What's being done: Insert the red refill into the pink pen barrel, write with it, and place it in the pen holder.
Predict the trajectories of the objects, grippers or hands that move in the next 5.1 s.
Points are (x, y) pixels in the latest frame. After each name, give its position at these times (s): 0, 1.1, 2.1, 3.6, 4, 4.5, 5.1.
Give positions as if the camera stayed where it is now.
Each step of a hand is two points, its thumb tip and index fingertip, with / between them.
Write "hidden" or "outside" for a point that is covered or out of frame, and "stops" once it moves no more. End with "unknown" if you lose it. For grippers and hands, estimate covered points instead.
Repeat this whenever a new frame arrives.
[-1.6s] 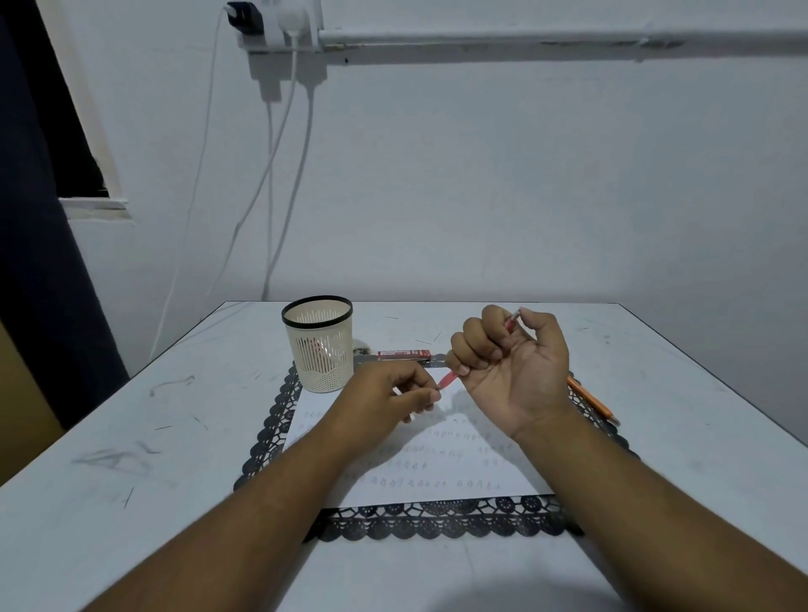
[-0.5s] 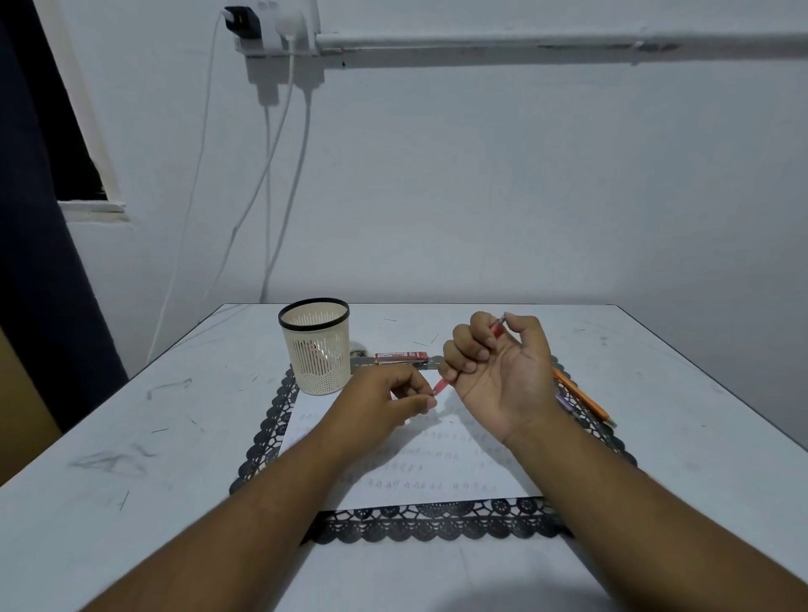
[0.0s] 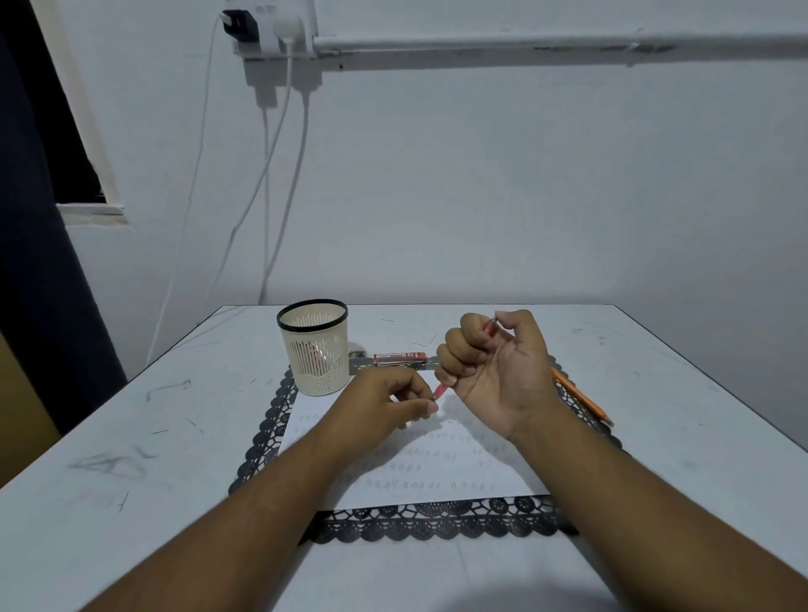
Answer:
right hand: (491, 316)/(494, 350) (493, 314)/(495, 348) (492, 308)/(478, 333) (502, 318)/(502, 346) (502, 316)/(502, 345) (502, 317)/(504, 346) (500, 306)/(486, 332)

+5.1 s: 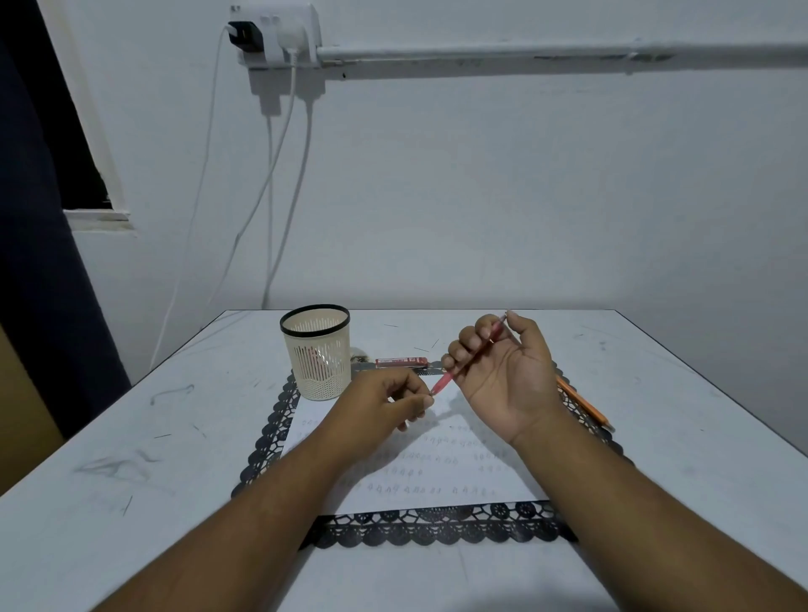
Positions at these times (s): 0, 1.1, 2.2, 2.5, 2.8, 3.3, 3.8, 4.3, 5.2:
pink pen: (470, 356) (472, 366) (475, 364) (475, 365) (476, 363) (466, 356) (473, 363) (478, 375) (364, 369)
left hand: (426, 399)/(426, 406) (433, 409)/(433, 414) (435, 409)/(435, 414) (437, 409)/(436, 413) (438, 409)/(437, 412) (431, 405)/(428, 408) (438, 417)/(436, 418) (456, 432)/(448, 432) (338, 313)/(350, 354)
right hand: (501, 312)/(487, 338) (499, 325)/(499, 353) (502, 325)/(503, 353) (501, 324)/(502, 351) (502, 323)/(503, 351) (493, 315)/(477, 333) (497, 323)/(497, 354) (496, 328)/(502, 363) (414, 378)/(399, 370)

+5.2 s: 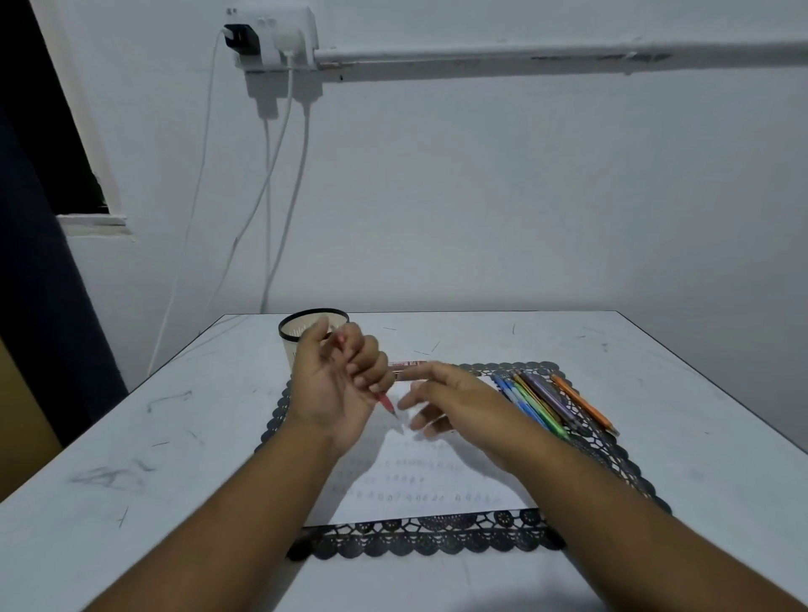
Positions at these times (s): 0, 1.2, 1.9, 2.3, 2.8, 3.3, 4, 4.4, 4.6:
pink pen: (364, 375) (336, 365) (435, 360) (486, 357) (493, 357) stops
left hand: (336, 318)/(349, 360) (301, 326)/(307, 359) (427, 347)/(450, 344) (427, 391)/(437, 385) (444, 396)/(446, 403) (443, 393)/(445, 405) (443, 394)/(445, 404) (437, 395)/(444, 395) (436, 394)/(442, 394)
right hand: (415, 384)/(399, 375) (404, 432)/(384, 425) (406, 374)/(404, 329) (526, 314)/(510, 341) (531, 319)/(519, 352) (525, 319)/(518, 351) (525, 318)/(520, 349) (541, 311)/(526, 345) (537, 313)/(522, 346)

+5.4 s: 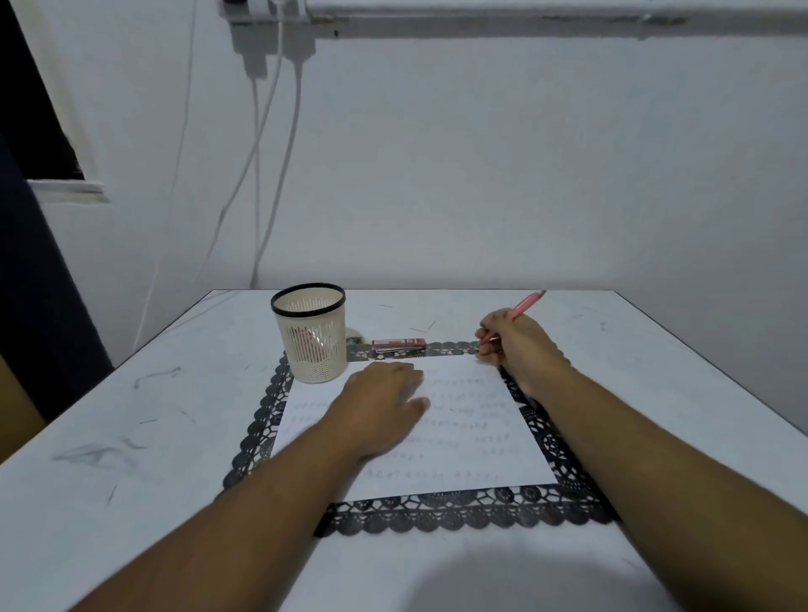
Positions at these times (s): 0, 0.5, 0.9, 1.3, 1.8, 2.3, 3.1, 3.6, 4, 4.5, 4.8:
pink pen: (511, 317) (504, 341) (484, 338) (481, 339) (483, 340) (488, 340) (496, 338) stops
left hand: (424, 397)/(416, 393) (428, 402)/(418, 368) stops
right hand: (488, 324)/(484, 329) (474, 360)/(476, 355) (457, 361)/(460, 356) (455, 362)/(457, 359) (454, 359)/(459, 358) (460, 360)/(467, 360) (466, 357)/(474, 356) (465, 359)/(476, 360) stops

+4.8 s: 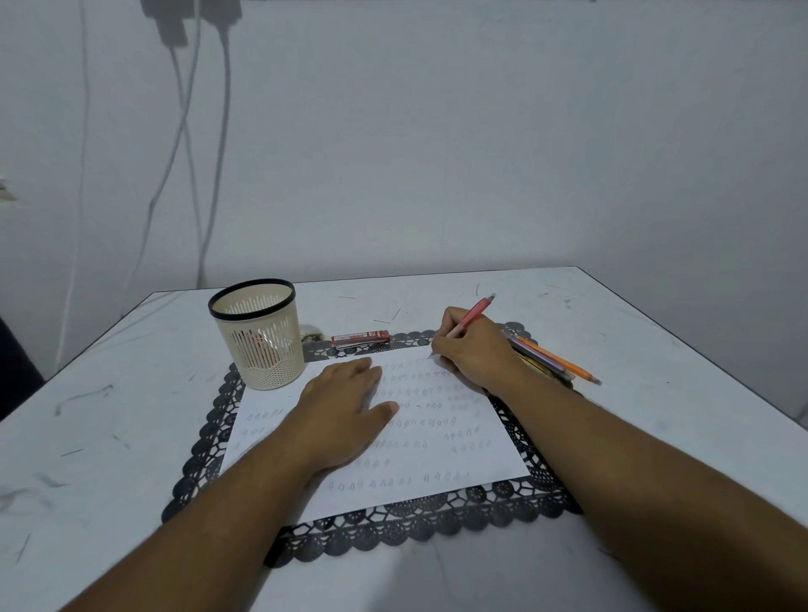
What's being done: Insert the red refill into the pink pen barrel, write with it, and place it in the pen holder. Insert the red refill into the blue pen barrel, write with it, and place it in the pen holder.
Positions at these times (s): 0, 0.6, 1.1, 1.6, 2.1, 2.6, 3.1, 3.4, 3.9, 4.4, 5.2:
pink pen: (463, 324) (480, 316) (411, 262) (276, 282) (269, 334) stops
blue pen: hidden hidden hidden hidden (486, 355) (486, 355) (486, 355) (489, 358) (429, 377) (364, 397) (361, 402)
left hand: (394, 399)/(380, 360) (394, 391)/(385, 354) (278, 310)/(195, 258) (292, 342)/(201, 287) (275, 307)/(198, 256) (372, 385)/(353, 408) (373, 390)/(356, 410) (377, 391)/(360, 411) (383, 399)/(377, 392) (364, 401)/(368, 393) (360, 398)/(368, 398)
right hand: (436, 345)/(447, 346) (451, 326)/(448, 327) (416, 254)/(412, 244) (270, 258)/(262, 248) (317, 284)/(309, 286) (391, 386)/(410, 402) (484, 337)/(495, 343) (479, 345)/(514, 361) (386, 399)/(393, 406) (417, 397)/(417, 394) (416, 390)/(415, 395)

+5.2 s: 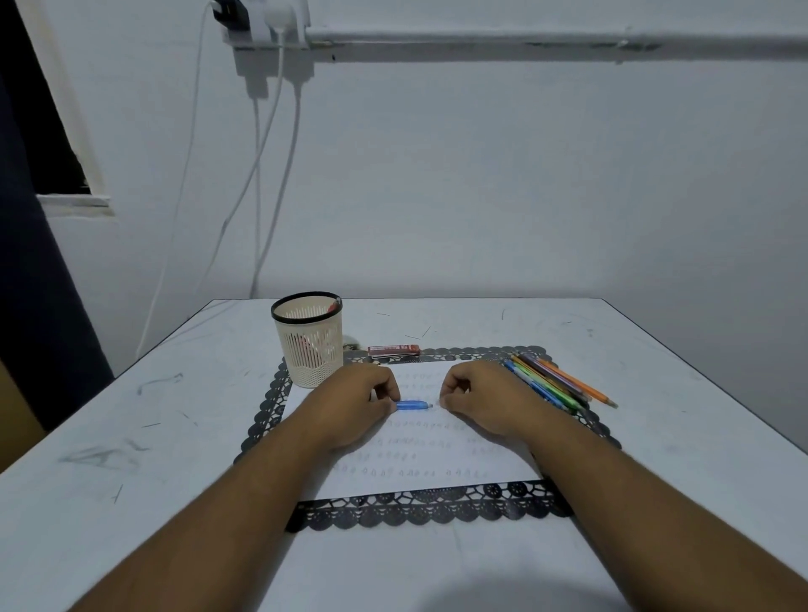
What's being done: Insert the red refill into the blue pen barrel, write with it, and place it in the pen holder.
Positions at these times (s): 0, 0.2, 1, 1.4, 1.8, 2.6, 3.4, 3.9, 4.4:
blue pen: (391, 406) (391, 408) (397, 394) (397, 395) (397, 396) (397, 397) (376, 395) (402, 419) (411, 417)
small silver pen cap: (429, 406) (429, 408) (435, 390) (436, 392) (436, 392) (436, 394) (432, 403) stops
left hand: (392, 400)/(399, 401) (391, 401)/(398, 403) (395, 389)/(401, 394) (397, 388)/(402, 395) (399, 387)/(403, 392) (397, 390)/(403, 397) (376, 390)/(381, 395) (399, 413)/(404, 409) (410, 411)/(410, 410)
right hand: (442, 397)/(440, 402) (440, 389)/(440, 394) (436, 387)/(436, 396) (438, 386)/(437, 393) (438, 386)/(437, 393) (441, 389)/(440, 396) (438, 404)/(440, 407) (459, 366)/(456, 376) (414, 351)/(412, 340)

